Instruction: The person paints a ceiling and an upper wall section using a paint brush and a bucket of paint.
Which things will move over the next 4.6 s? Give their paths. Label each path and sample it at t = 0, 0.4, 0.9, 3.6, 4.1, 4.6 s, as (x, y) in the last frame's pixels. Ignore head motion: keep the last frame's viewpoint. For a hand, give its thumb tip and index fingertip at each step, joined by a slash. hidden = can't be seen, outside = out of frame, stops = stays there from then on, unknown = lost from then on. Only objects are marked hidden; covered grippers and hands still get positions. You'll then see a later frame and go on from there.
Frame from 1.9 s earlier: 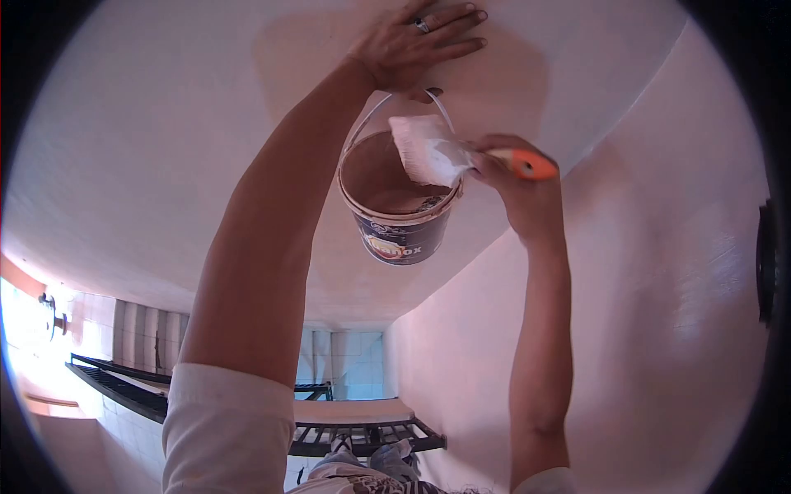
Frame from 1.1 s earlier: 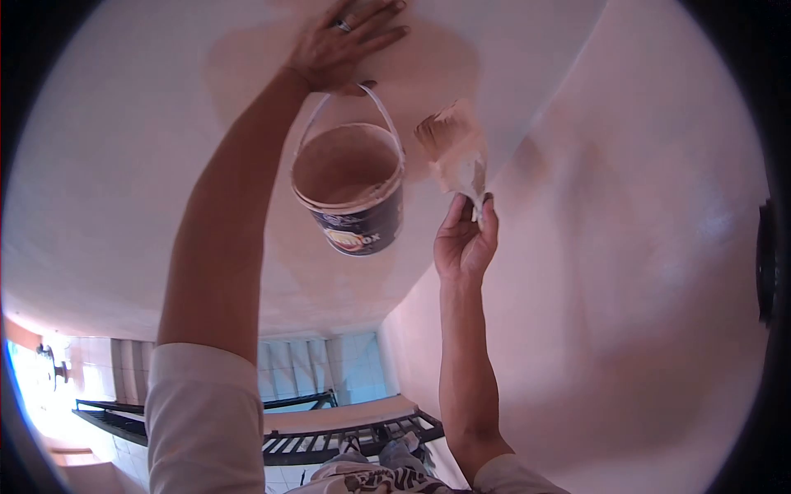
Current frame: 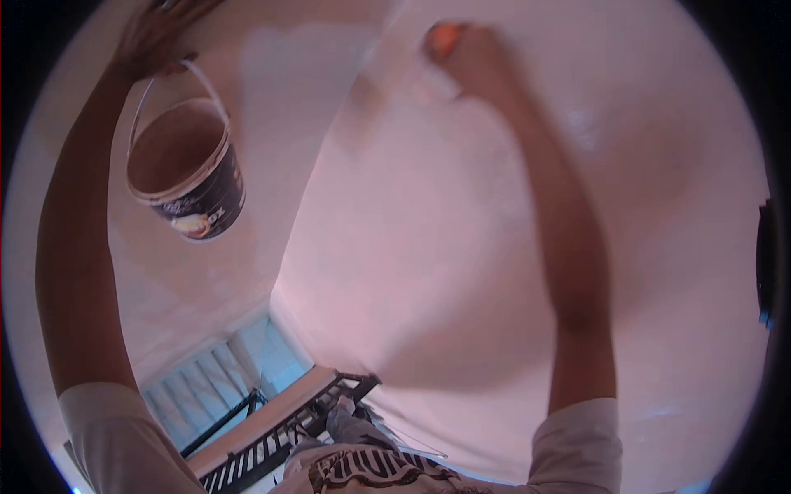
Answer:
orange-handled paint brush: (439, 74) (576, 15) (419, 144) hidden (389, 87) (405, 89)
right hand: (426, 47)/(443, 46) outside (392, 158)/(394, 155) unknown

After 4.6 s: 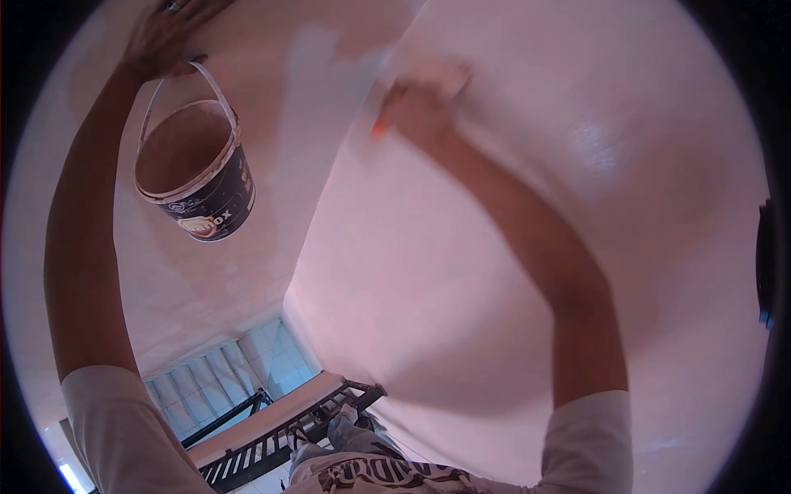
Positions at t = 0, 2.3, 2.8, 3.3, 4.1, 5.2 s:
orange-handled paint brush: (420, 96) hidden hidden hidden (494, 100) (429, 179)

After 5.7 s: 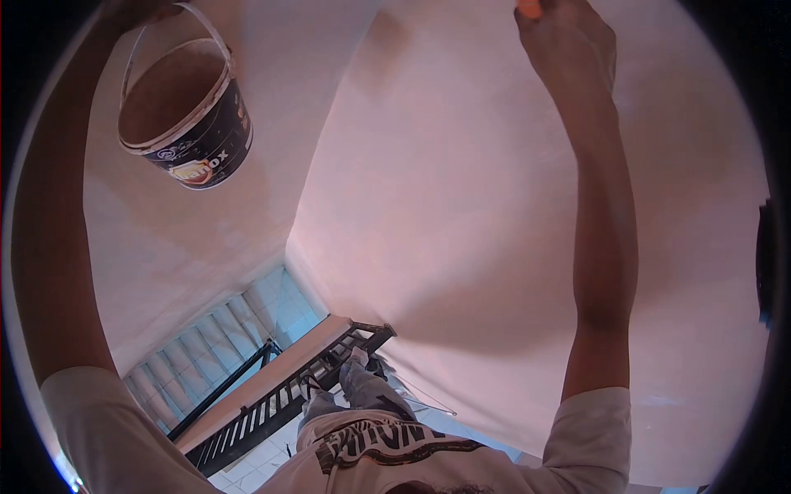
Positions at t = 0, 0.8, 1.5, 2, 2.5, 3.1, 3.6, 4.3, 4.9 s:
dark-labeled paint bucket: (188, 115) (194, 118) (183, 136) (177, 137) (167, 151) (146, 176) (175, 134) (172, 140) (175, 133)
orange-handled paint brush: (538, 10) (608, 102) (544, 126) (635, 119) (524, 242) (437, 341) (446, 372) (542, 181) (488, 196)
right hand: (525, 9)/(527, 10) (583, 102)/(590, 94) (491, 150)/(510, 135) (611, 131)/(614, 121) (514, 265)/(521, 254) (456, 337)/(453, 334) (467, 375)/(462, 370) (533, 192)/(534, 180) (473, 209)/(473, 205)

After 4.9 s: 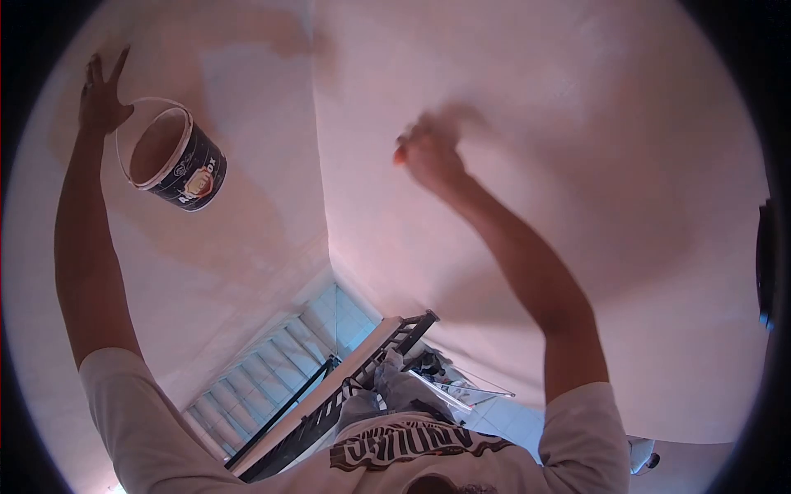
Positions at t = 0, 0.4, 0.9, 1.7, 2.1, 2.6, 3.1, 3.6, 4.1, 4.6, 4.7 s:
orange-handled paint brush: (420, 136) (454, 98) (443, 9) (409, 8) (383, 85) (395, 109) (365, 27) (409, 249) (524, 419) stops
left hand: (120, 93)/(128, 40) (139, 82)/(149, 34) (129, 112)/(118, 56) (137, 103)/(129, 46) (118, 96)/(122, 48) (126, 91)/(137, 38) (114, 101)/(121, 47) (138, 94)/(135, 42) (128, 86)/(123, 49) (134, 89)/(126, 54) (133, 79)/(127, 46)
right hand: (409, 151)/(411, 148) (432, 117)/(441, 107) (431, 26)/(430, 14) (393, 26)/(395, 14) (367, 92)/(375, 92) (375, 133)/(385, 114) (356, 44)/(365, 31) (409, 266)/(406, 256) (522, 419)/(525, 417) stops

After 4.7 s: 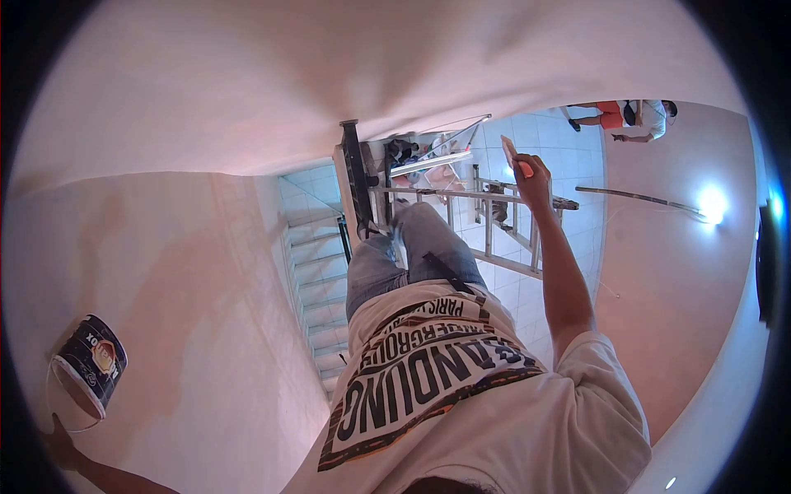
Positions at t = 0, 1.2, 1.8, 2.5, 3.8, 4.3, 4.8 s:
dark-labeled paint bucket: (90, 366) (87, 378) (232, 313) (302, 307) (299, 283) (313, 201) (304, 187)
orange-handled paint brush: (515, 158) (499, 143) (398, 186) (308, 266) (501, 281) (489, 301) (454, 285)
right hand: (515, 163)/(517, 158) (503, 149)/(501, 143) (405, 171)/(401, 170) (315, 241)/(307, 237) (530, 283)/(523, 273) (504, 305)/(502, 300) (469, 294)/(468, 289)

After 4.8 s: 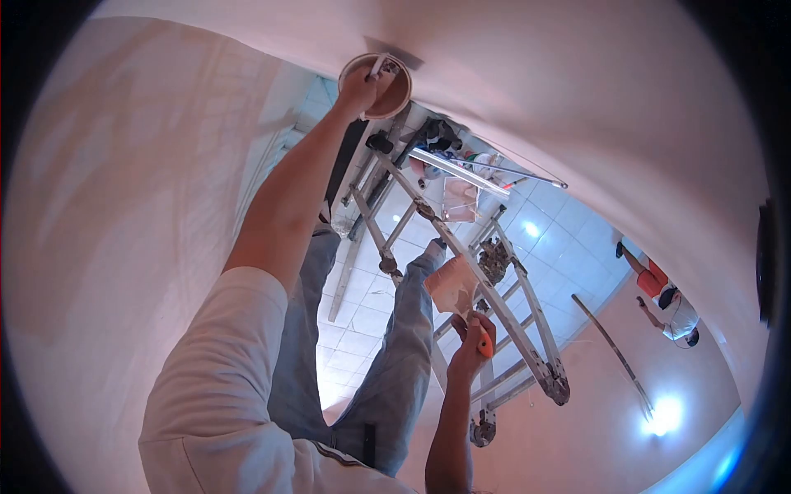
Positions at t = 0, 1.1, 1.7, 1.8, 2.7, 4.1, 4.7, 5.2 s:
orange-handled paint brush: (465, 300) (459, 273) (455, 209) (452, 189) (426, 154) (370, 75) (377, 84) (399, 100)
left hand: (376, 76)/(379, 77) (379, 62)/(388, 64) (359, 115)/(352, 109) (344, 111)/(338, 114) (360, 104)/(361, 108) (334, 281)/(325, 267) (334, 282)/(324, 273) (313, 268)/(302, 256)
right hand: (476, 321)/(475, 315) (474, 291)/(472, 285) (473, 225)/(474, 217) (471, 209)/(472, 201) (445, 165)/(444, 159) (360, 70)/(367, 72) (383, 82)/(387, 80) (428, 118)/(426, 112)

